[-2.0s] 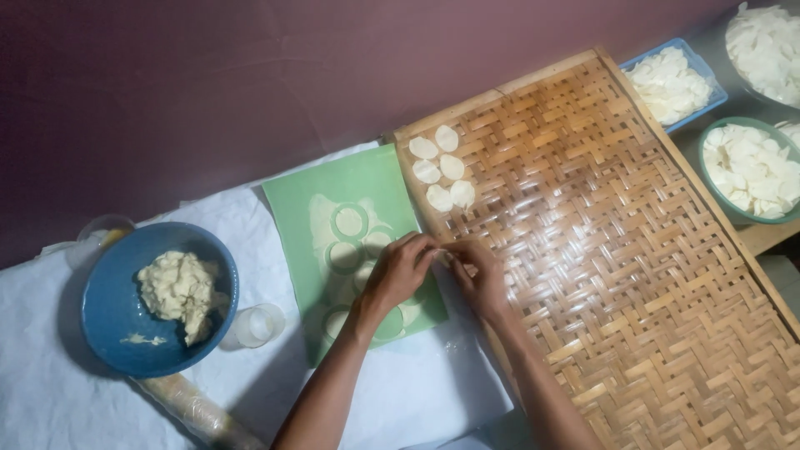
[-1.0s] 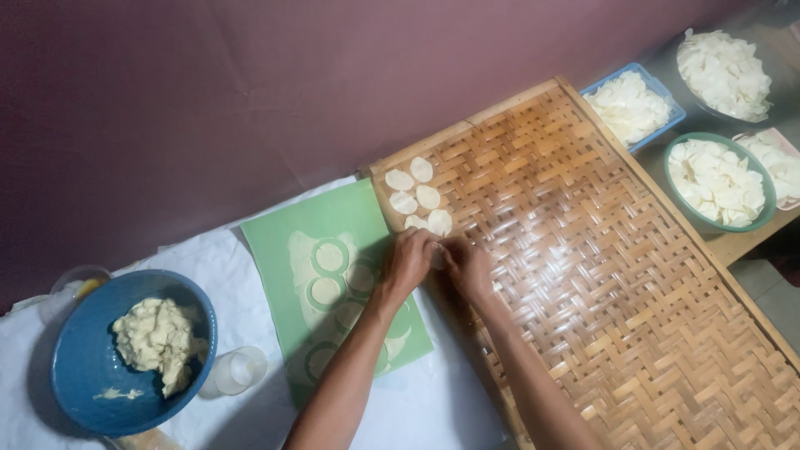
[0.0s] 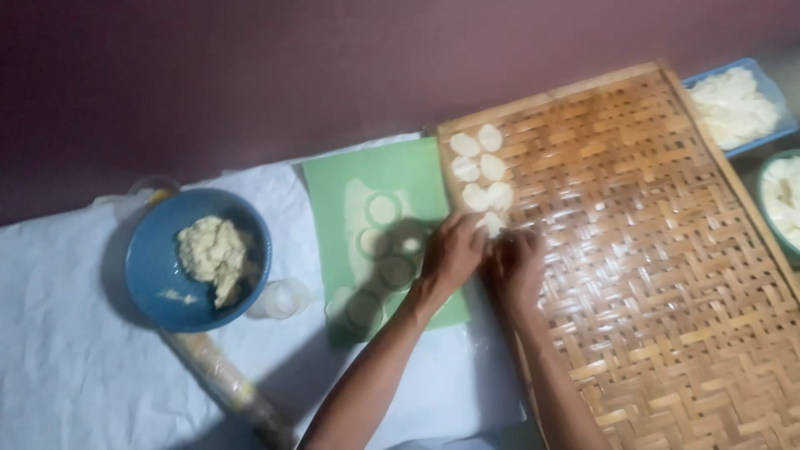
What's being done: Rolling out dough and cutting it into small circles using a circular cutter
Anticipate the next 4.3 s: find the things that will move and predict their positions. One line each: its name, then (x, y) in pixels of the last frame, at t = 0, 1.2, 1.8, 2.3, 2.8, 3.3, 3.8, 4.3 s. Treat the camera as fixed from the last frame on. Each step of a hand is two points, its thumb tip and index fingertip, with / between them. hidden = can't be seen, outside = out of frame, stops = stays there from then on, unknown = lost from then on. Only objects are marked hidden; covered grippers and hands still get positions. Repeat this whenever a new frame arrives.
thin round dough piece: (362, 310) (362, 310) (348, 311) (349, 312) (401, 296) (497, 269) (517, 224) (518, 220)
left hand: (480, 232)/(482, 224) (332, 311)/(338, 298) (336, 310)/(337, 307) (342, 314)/(342, 307) (396, 296)/(398, 288) (492, 269)/(496, 265) (518, 216)/(519, 211) (517, 209)/(518, 207)
right hand: (491, 251)/(496, 245) (345, 300)/(351, 294) (344, 308)/(347, 301) (354, 316)/(350, 306) (408, 297)/(406, 291) (499, 269)/(500, 261) (527, 217)/(528, 214) (526, 209)/(527, 204)

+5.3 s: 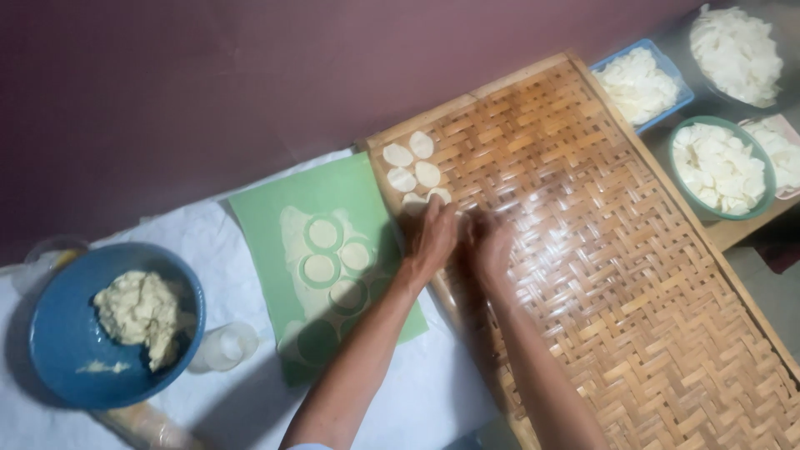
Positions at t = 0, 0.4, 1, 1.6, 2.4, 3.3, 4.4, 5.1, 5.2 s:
thin round dough piece: (348, 295) (348, 295) (348, 295) (345, 294) (351, 293) (363, 300) (449, 265) stops
left hand: (455, 219)/(452, 219) (350, 321)/(349, 314) (322, 313)/(324, 300) (319, 310)/(327, 294) (337, 303)/(341, 292) (351, 306)/(356, 304) (444, 257)/(451, 253) (443, 255)/(444, 249) (442, 254)/(443, 251)
right hand: (463, 219)/(469, 221) (392, 306)/(388, 297) (337, 316)/(333, 302) (350, 299)/(351, 287) (355, 305)/(347, 296) (363, 307)/(358, 299) (456, 262)/(455, 256) stops

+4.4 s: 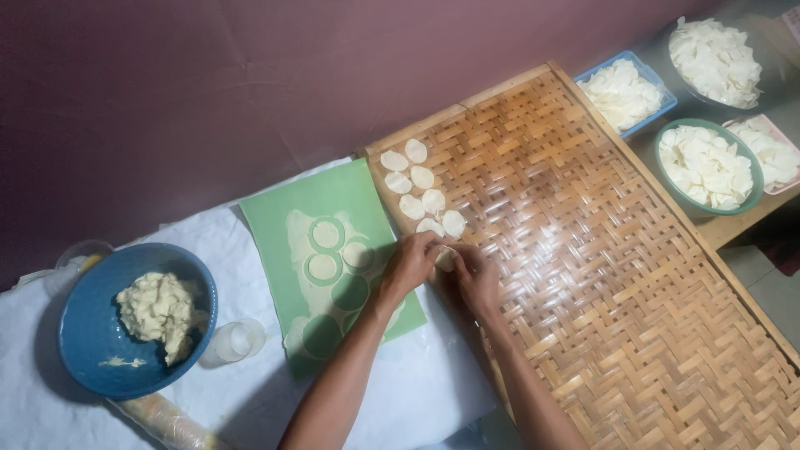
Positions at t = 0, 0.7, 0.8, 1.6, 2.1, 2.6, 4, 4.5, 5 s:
thin round dough piece: (322, 266) (322, 266) (322, 266) (322, 266) (322, 266) (317, 277) (462, 248) stops
left hand: (439, 250)/(446, 247) (438, 250)/(439, 244) (437, 250)/(438, 247) (345, 280)/(346, 275) (312, 313)/(313, 305) (299, 303)/(299, 295) (461, 243)/(463, 238) (460, 240)/(465, 237) (457, 243)/(459, 241)
right hand: (451, 255)/(449, 250) (449, 254)/(454, 252) (449, 253)/(455, 252) (377, 268)/(376, 253) (320, 285)/(324, 281) (325, 285)/(318, 273) (467, 242)/(469, 240) (468, 247)/(468, 245) (467, 247)/(468, 247)

